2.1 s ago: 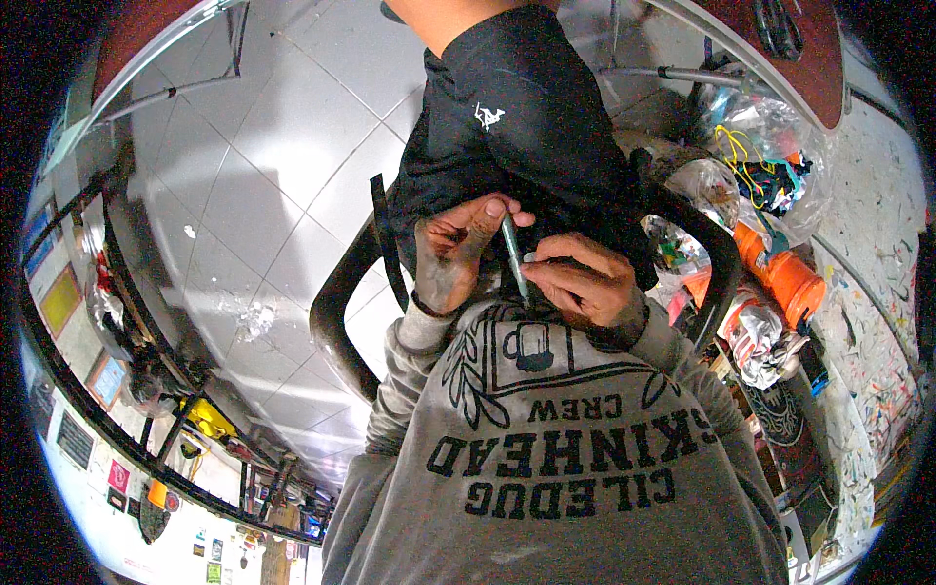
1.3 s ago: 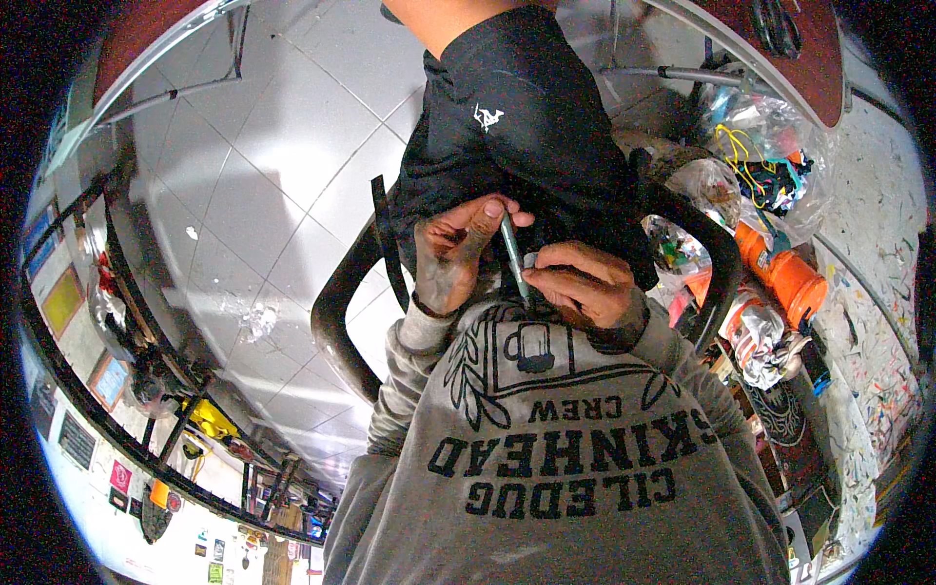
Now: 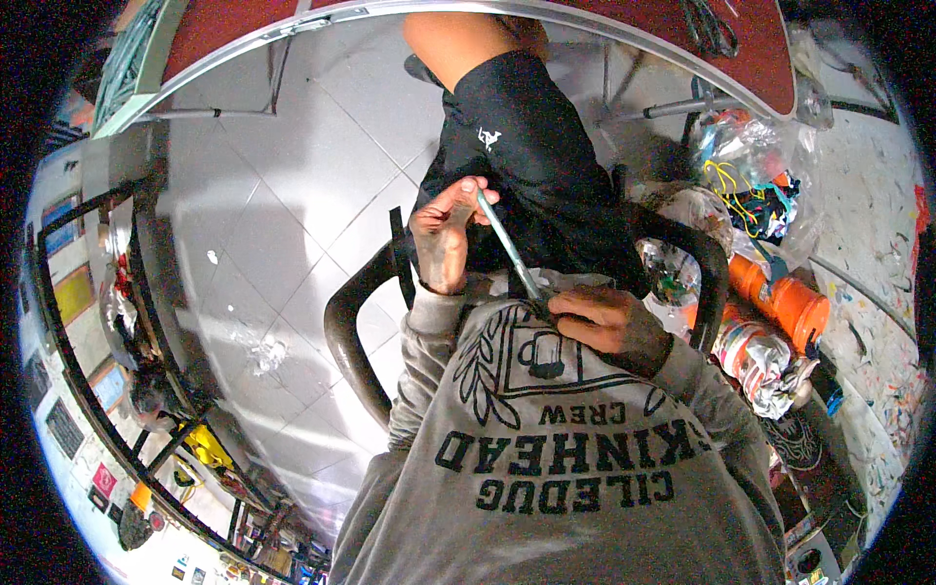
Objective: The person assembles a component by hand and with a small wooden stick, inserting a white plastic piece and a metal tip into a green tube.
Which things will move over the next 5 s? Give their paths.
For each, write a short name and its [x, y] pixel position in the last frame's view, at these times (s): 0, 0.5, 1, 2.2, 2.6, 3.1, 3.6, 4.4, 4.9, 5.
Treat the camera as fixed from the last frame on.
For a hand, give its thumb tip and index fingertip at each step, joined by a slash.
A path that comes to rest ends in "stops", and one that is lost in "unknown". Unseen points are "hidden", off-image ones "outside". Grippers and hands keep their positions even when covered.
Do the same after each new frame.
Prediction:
green pen-like tube: [507, 244] [487, 228] [465, 202] hidden hidden hidden hidden hidden hidden hidden
left hand: [472, 182]/[486, 183] [444, 171]/[460, 172] [407, 163]/[423, 158] [160, 76]/[144, 57] [150, 76]/[144, 59] [129, 68]/[131, 86] [135, 82]/[122, 91] [140, 46]/[132, 34] unknown
right hand: [575, 337]/[564, 325] [568, 323]/[560, 311] [573, 319]/[566, 309] [779, 194]/[778, 189] [798, 183]/[793, 177] [792, 119]/[790, 105] outside unknown

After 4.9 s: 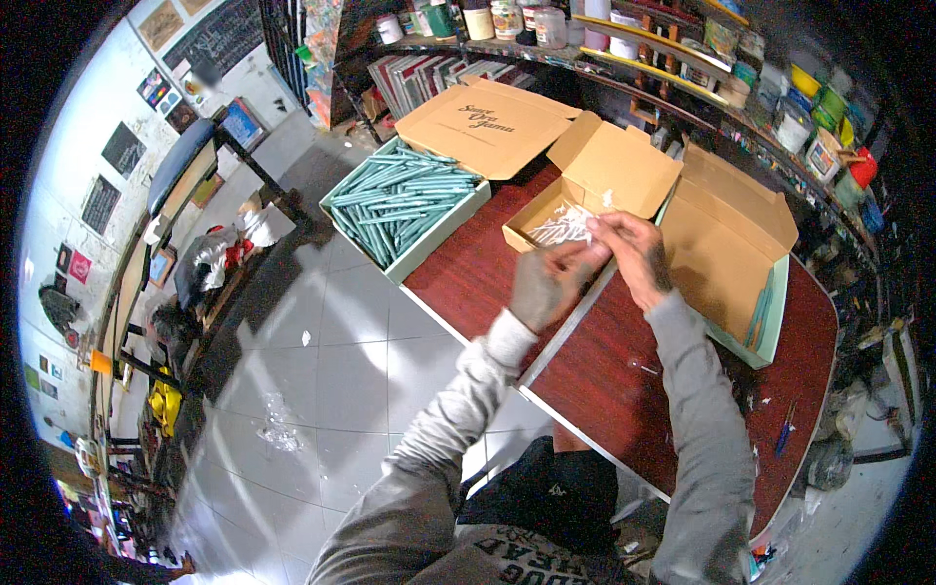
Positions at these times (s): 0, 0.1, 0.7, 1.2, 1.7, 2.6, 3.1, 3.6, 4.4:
clear plastic sleeve with white lettering: [594, 228] [605, 251] [657, 316] [607, 467] [605, 497] hidden hidden [527, 535] hidden
left hand: [602, 252]/[596, 250] [617, 262]/[618, 269] [634, 332]/[646, 332] [628, 448]/[627, 456] [583, 508]/[595, 495] [564, 517]/[575, 514] [560, 510]/[570, 508] [553, 508]/[563, 506] [561, 517]/[559, 518]
right hand: [597, 224]/[594, 223] [614, 238]/[606, 237] [662, 312]/[656, 320] [642, 456]/[645, 460] [620, 501]/[623, 492] [603, 516]/[602, 517] [588, 507]/[597, 504] [583, 509]/[579, 502] [599, 514]/[602, 509]

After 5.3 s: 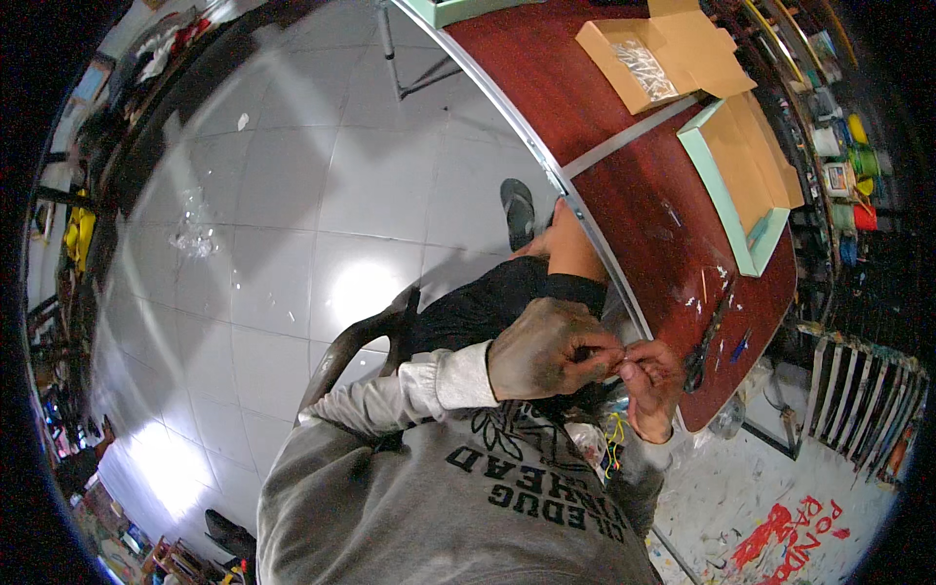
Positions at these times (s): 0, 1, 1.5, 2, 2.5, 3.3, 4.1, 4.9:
clear plastic sleeve with white lettering: hidden [566, 347] [576, 339] [581, 342] [586, 344] [619, 324] [621, 340] [609, 355]
left hand: [613, 364]/[608, 359] [579, 303]/[584, 290] [586, 299]/[589, 284] [593, 303]/[594, 287] [598, 308]/[597, 289] [598, 324]/[604, 309] [604, 340]/[619, 323] [618, 318]/[626, 305]
right hand: [626, 368]/[627, 356] [597, 325]/[622, 305] [604, 311]/[620, 296] [607, 309]/[622, 300] [610, 312]/[625, 300] [632, 333]/[625, 314] [623, 350]/[631, 334] [635, 330]/[659, 326]

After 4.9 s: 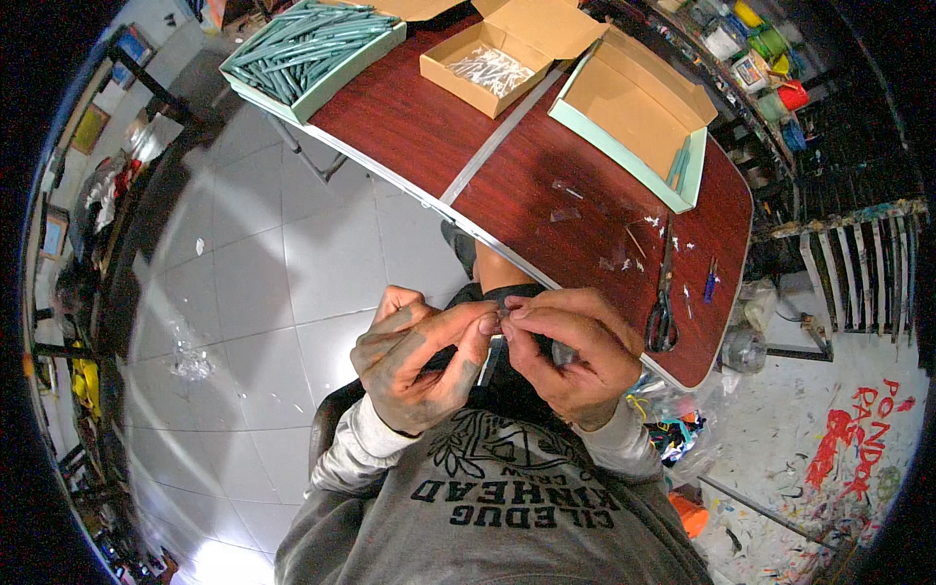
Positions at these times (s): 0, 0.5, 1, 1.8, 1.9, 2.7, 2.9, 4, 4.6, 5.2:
clear plastic sleeve with white lettering: [488, 355] [493, 362] [492, 368] [491, 407] [486, 404] [486, 393] [483, 392] [379, 457] [348, 478] [352, 469]
small wooden stick: [635, 241] [635, 241] [635, 241] [635, 241] [635, 241] [635, 241] [635, 241] [404, 452] [339, 500] [326, 506]
left hand: [487, 319]/[485, 305] [487, 324]/[487, 310] [491, 329]/[493, 316] [496, 354]/[490, 344] [491, 352]/[484, 342] [479, 347]/[480, 340] [471, 340]/[469, 335] [285, 380]/[296, 362] [271, 424]/[265, 405] [276, 413]/[261, 399]
right hand: [515, 323]/[525, 311] [514, 330]/[524, 318] [523, 328]/[518, 312] [506, 376]/[514, 347] [506, 381]/[512, 344] [524, 361]/[516, 354] [559, 299]/[550, 292] [419, 388]/[419, 333] [367, 432]/[382, 429] [359, 441]/[376, 414]

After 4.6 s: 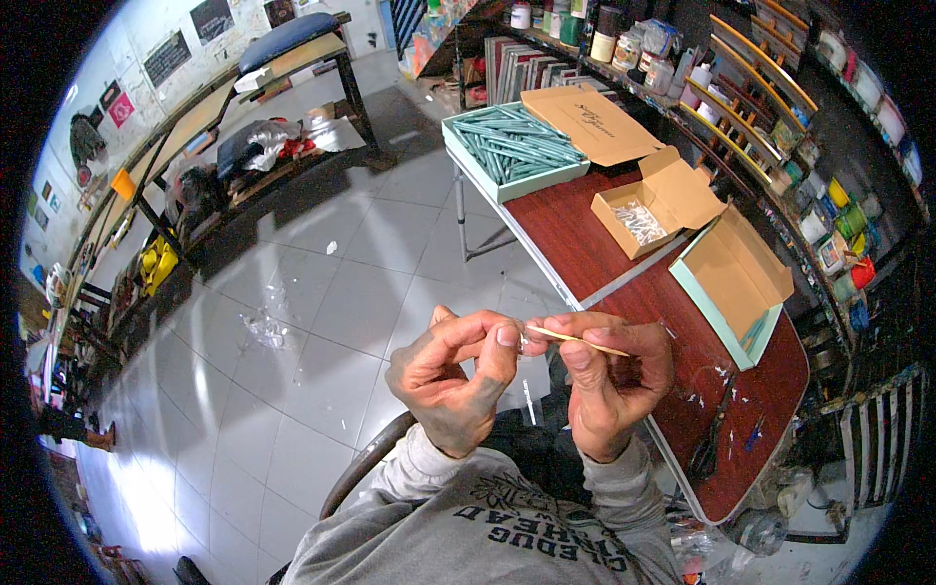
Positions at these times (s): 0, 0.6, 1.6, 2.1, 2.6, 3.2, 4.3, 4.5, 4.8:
clear plastic sleeve with white lettering: [526, 385] [530, 382] [573, 353] [591, 339] [597, 338] [605, 337] [575, 266] [570, 259] [561, 252]
small wooden stick: [579, 341] [577, 336] [633, 363] hidden hidden [669, 344] stops
left hand: [507, 328]/[505, 319] [508, 327]/[502, 317] [560, 352]/[560, 334] [559, 339]/[573, 329] [578, 346]/[585, 325] [583, 334]/[593, 324] [602, 340]/[601, 316] [592, 337]/[589, 326] [591, 335]/[582, 322]
right hand: [568, 349]/[595, 333] [571, 345]/[594, 328] [591, 342]/[596, 334] [606, 344]/[593, 349] [600, 349]/[607, 336] [613, 364]/[621, 341] [630, 337]/[626, 336] [627, 340]/[620, 333] [619, 341]/[617, 331]

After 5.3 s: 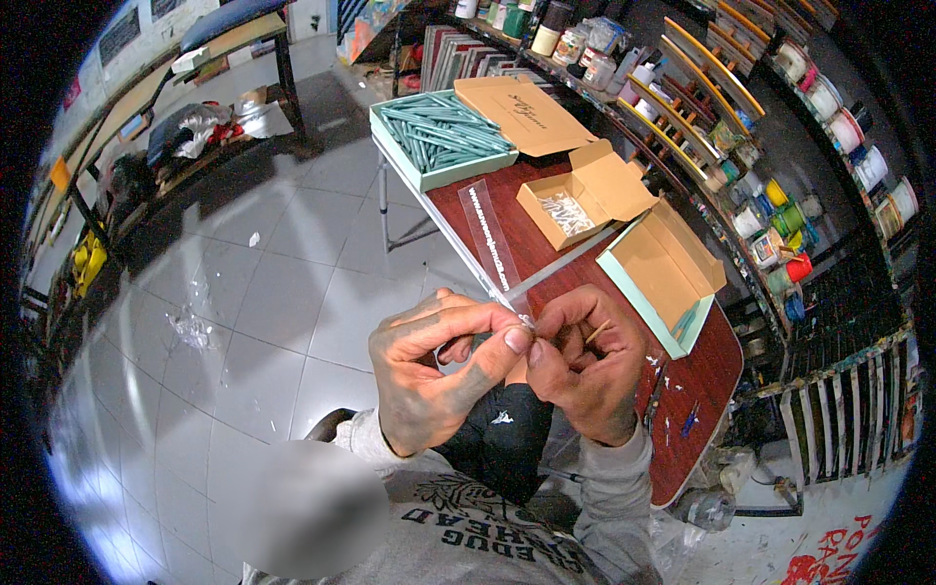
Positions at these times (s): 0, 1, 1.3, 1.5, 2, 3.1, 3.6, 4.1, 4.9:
clear plastic sleeve with white lettering: [490, 246] [473, 249] [473, 249] [467, 249] [468, 254] [472, 265] [524, 297] [513, 305] [524, 323]
small wooden stick: [592, 336] [590, 336] [592, 320] [598, 322] [596, 336] [598, 326] [603, 334] [608, 321] [609, 326]
left hand: [515, 340]/[508, 326] [511, 340]/[502, 324] [507, 351]/[503, 333] [499, 332]/[498, 322] [495, 324]/[497, 314] [481, 307]/[485, 308] [508, 309]/[502, 305] [492, 313]/[488, 297] [502, 318]/[501, 309]
right hand: [525, 344]/[540, 326] [528, 343]/[538, 332] [522, 352]/[536, 331] [526, 346]/[537, 321] [521, 342]/[530, 324] [544, 330]/[544, 311] [531, 317]/[532, 311] [542, 316]/[531, 308] [529, 325]/[540, 314]

